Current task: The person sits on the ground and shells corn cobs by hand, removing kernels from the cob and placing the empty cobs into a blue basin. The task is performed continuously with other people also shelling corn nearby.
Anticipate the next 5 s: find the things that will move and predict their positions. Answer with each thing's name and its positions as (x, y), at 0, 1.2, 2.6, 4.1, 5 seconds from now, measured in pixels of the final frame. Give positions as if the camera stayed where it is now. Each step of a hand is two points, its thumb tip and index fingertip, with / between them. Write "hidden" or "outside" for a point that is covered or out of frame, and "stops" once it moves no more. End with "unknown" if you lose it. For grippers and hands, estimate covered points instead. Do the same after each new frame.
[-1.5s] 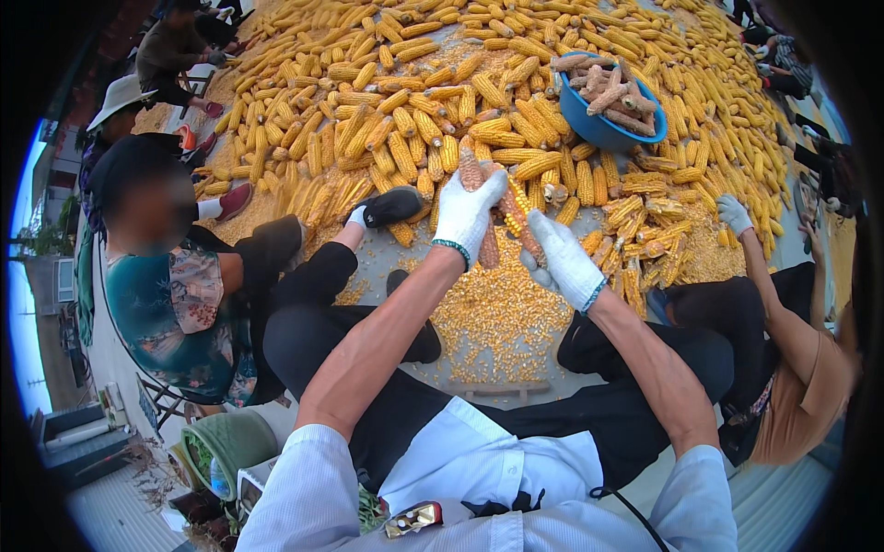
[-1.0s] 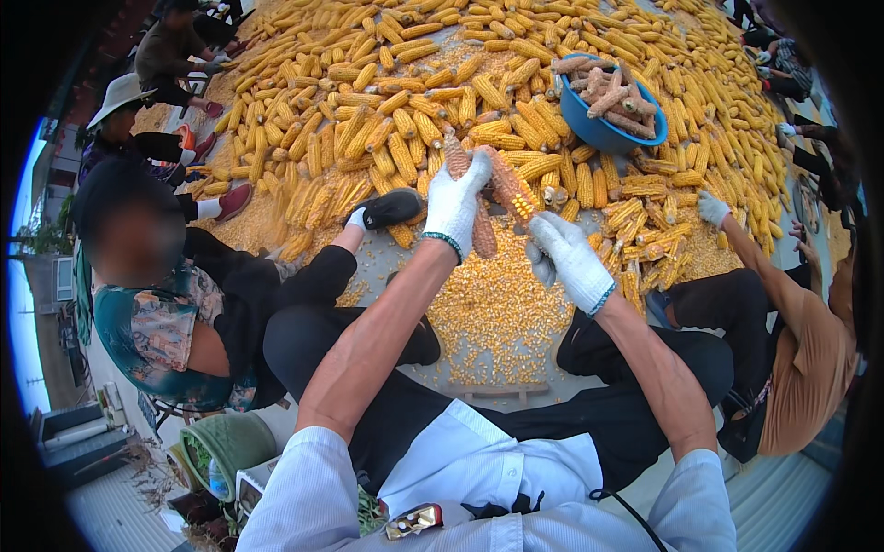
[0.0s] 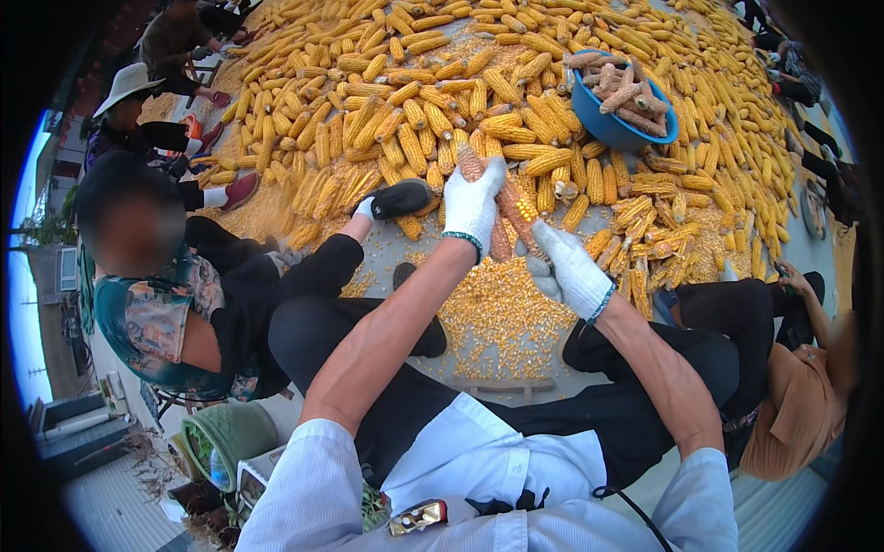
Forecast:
mostly shelled corn cob: (519, 211) (521, 209) (526, 194) (511, 192) (516, 199)
left hand: (497, 156)/(495, 165) (492, 156)/(493, 161) (507, 153)/(514, 163) (486, 140)/(499, 148) (500, 148)/(505, 163)

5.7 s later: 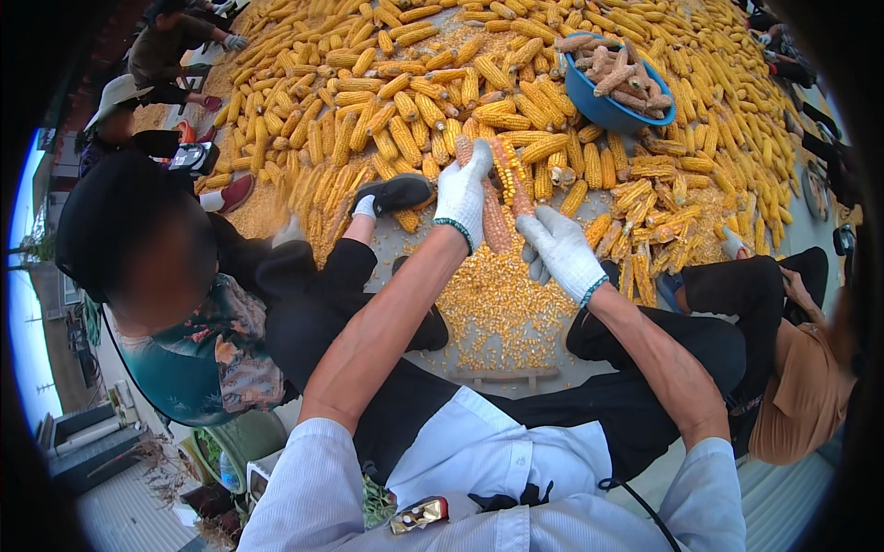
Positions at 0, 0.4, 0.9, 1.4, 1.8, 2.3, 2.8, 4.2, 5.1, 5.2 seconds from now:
bare reddish corn cob: (482, 195) (484, 194) (477, 191) (467, 185) (481, 193) (485, 203) (479, 195) (475, 171) (475, 194) (475, 193)
mostly shelled corn cob: (514, 186) (512, 202) (508, 193) (502, 204) (511, 190) (513, 208) (511, 192) (531, 151) (511, 203) (511, 203)
left hand: (485, 140)/(496, 155) (498, 147)/(501, 157) (491, 143)/(492, 162) (481, 136)/(486, 152) (478, 137)/(494, 152) (491, 152)/(499, 165) (480, 137)/(492, 159) (486, 117)/(500, 117) (495, 147)/(494, 154) (496, 149)/(493, 156)
right hand: (520, 220)/(527, 240) (511, 236)/(535, 241) (518, 227)/(525, 247) (514, 246)/(533, 252) (522, 230)/(534, 246) (518, 248)/(540, 239) (523, 226)/(523, 246) (537, 183)/(540, 199) (514, 234)/(534, 228) (514, 231)/(529, 233)

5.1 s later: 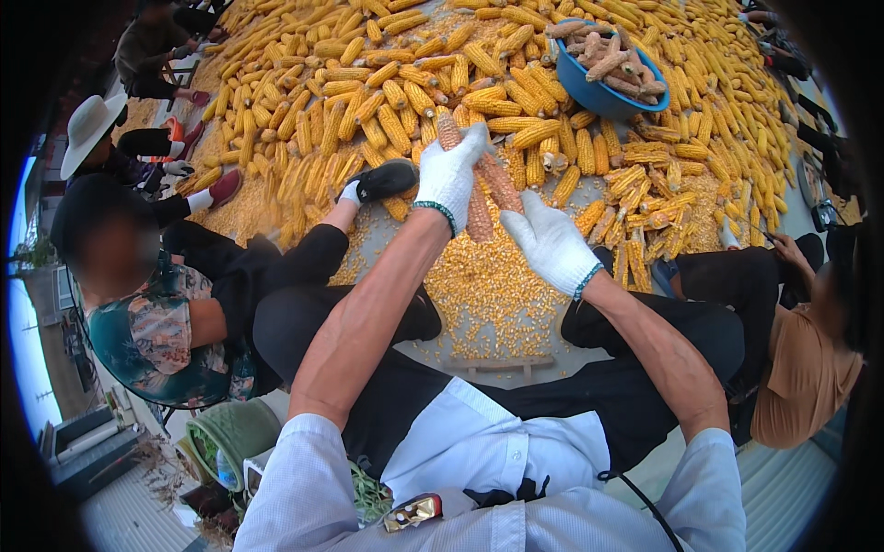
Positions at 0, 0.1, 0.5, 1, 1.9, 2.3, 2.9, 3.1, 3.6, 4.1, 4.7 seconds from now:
bare reddish corn cob: (463, 177) (463, 176) (456, 170) (468, 188) (496, 198) (443, 167) (442, 164) (445, 165) (442, 154) (432, 159) (469, 192)
mostly shelled corn cob: (500, 185) (500, 185) (510, 178) (506, 203) (510, 229) (509, 197) (504, 172) (504, 175) (506, 175) (495, 181) (612, 90)
left hand: (483, 128)/(482, 137) (483, 130)/(481, 138) (466, 114)/(474, 130) (508, 158)/(495, 166) (540, 201)/(508, 192) (480, 132)/(472, 141) (469, 123)/(469, 129) (476, 130)/(474, 134) (476, 126)/(472, 127) (456, 117)/(456, 129) (512, 179)/(503, 182)
right hand: (504, 216)/(525, 211) (504, 213)/(520, 216) (537, 183)/(513, 216) (517, 219)/(523, 231) (515, 237)/(533, 235) (528, 221)/(542, 224) (539, 197)/(529, 215) (538, 199)/(532, 216) (539, 195)/(525, 204) (532, 196)/(519, 190) (624, 102)/(613, 104)

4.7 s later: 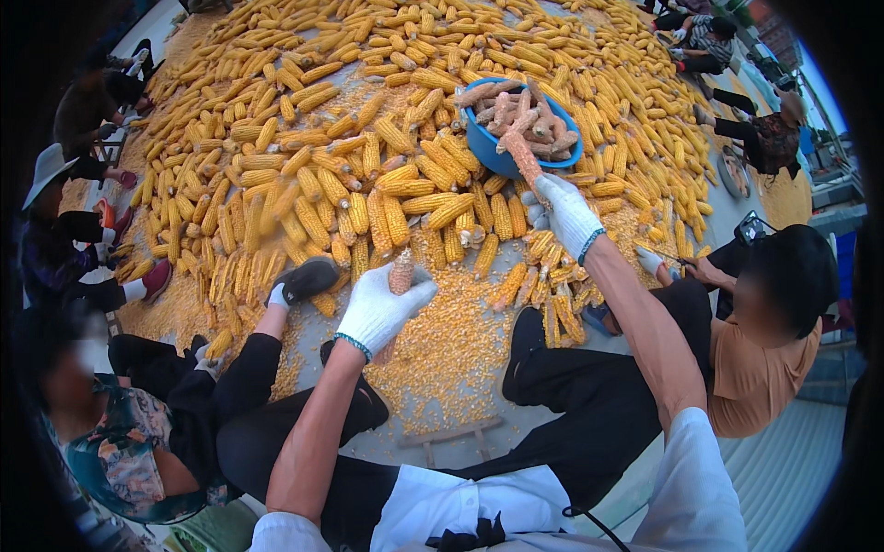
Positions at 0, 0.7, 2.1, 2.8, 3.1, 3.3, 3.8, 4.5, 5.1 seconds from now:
bare reddish corn cob: (392, 304) (399, 312) (403, 317) (416, 312) (419, 319) (418, 319) (415, 323) (409, 306) (417, 312)
mostly shelled corn cob: (525, 160) (480, 141) (414, 195) (505, 117) (515, 112) stops
partly shelled yellow corn ear: hidden hidden hidden hidden hidden hidden hidden (495, 267) (450, 300)
left hand: (431, 286)/(423, 285) (434, 296)/(432, 292) (436, 313)/(428, 308) (449, 312)/(442, 307) (452, 318)/(444, 313) (449, 318)/(447, 310) (451, 315)/(443, 310) (435, 275)/(433, 275) (441, 273)/(438, 259)
right hand: (537, 176)/(527, 177) (564, 211)/(563, 203) (409, 222)/(430, 199) (497, 122)/(497, 128) (539, 144)/(549, 137) (569, 179)/(570, 175) (545, 252)/(533, 242) (498, 256)/(495, 239) (441, 280)/(448, 258)

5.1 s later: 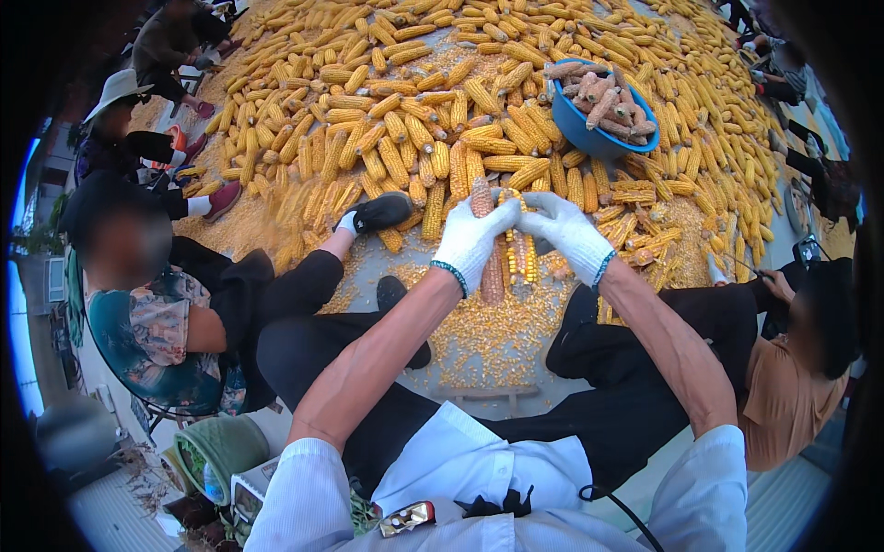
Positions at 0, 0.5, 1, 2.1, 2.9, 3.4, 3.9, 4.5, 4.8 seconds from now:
bare reddish corn cob: (488, 240) (483, 231) (480, 226) (469, 221) (477, 238) (474, 232) (470, 225) (472, 230) (464, 229)
partly shelled yellow corn ear: (519, 240) (522, 224) (519, 244) (511, 238) (509, 238) (506, 243) (509, 227) (508, 228) (502, 232)
left hand: (518, 205)/(515, 196) (504, 188)/(507, 181) (506, 183)/(506, 192) (490, 179)/(489, 187) (498, 188)/(496, 199) (500, 184)/(495, 193) (490, 174)/(500, 188) (488, 175)/(497, 188) (472, 165)/(494, 188)
right hand: (516, 214)/(523, 203) (517, 235)/(520, 233) (524, 234)/(519, 245) (520, 222)/(501, 233) (514, 223)/(500, 238) (506, 240)/(513, 246) (508, 238)/(508, 239) (509, 241)/(523, 231) (511, 235)/(516, 234)

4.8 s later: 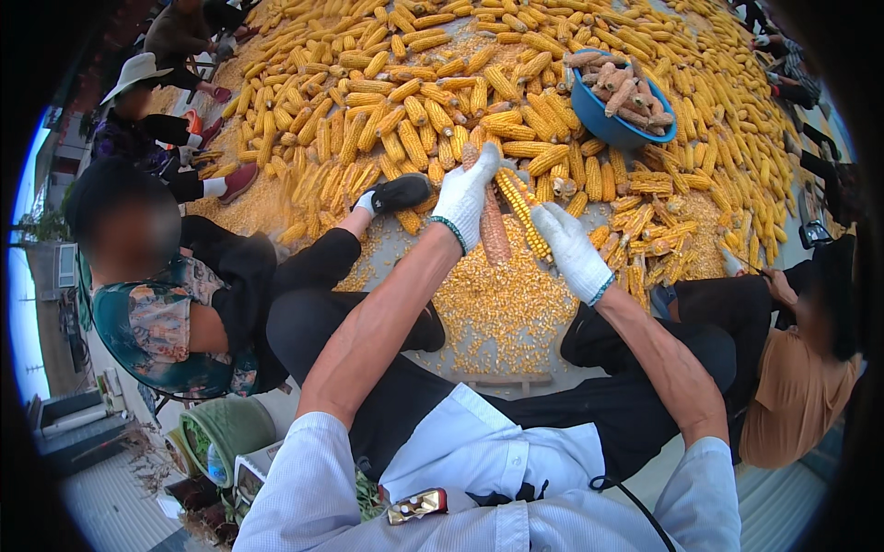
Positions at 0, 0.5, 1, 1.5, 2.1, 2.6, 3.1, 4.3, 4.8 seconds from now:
bare reddish corn cob: (485, 204) (487, 214) (492, 203) (492, 211) (502, 219) (499, 215) (490, 200) (480, 209) (495, 221)
partly shelled yellow corn ear: (522, 210) (524, 217) (534, 208) (530, 223) (529, 214) (529, 228) (532, 211) (517, 227) (522, 227)
left hand: (495, 141)/(515, 165) (507, 159)/(513, 175) (497, 141)/(517, 161) (518, 164)/(511, 181) (508, 158)/(518, 173) (519, 166)/(514, 186) (512, 151)/(520, 158) (493, 154)/(494, 167) (515, 166)/(516, 176)
right hand: (532, 212)/(536, 214) (526, 225)/(537, 216) (544, 200)/(544, 207) (527, 219)/(532, 226) (523, 222)/(541, 221) (536, 211)/(530, 215) (542, 202)/(524, 218) (525, 232)/(526, 237) (518, 247)/(541, 223)

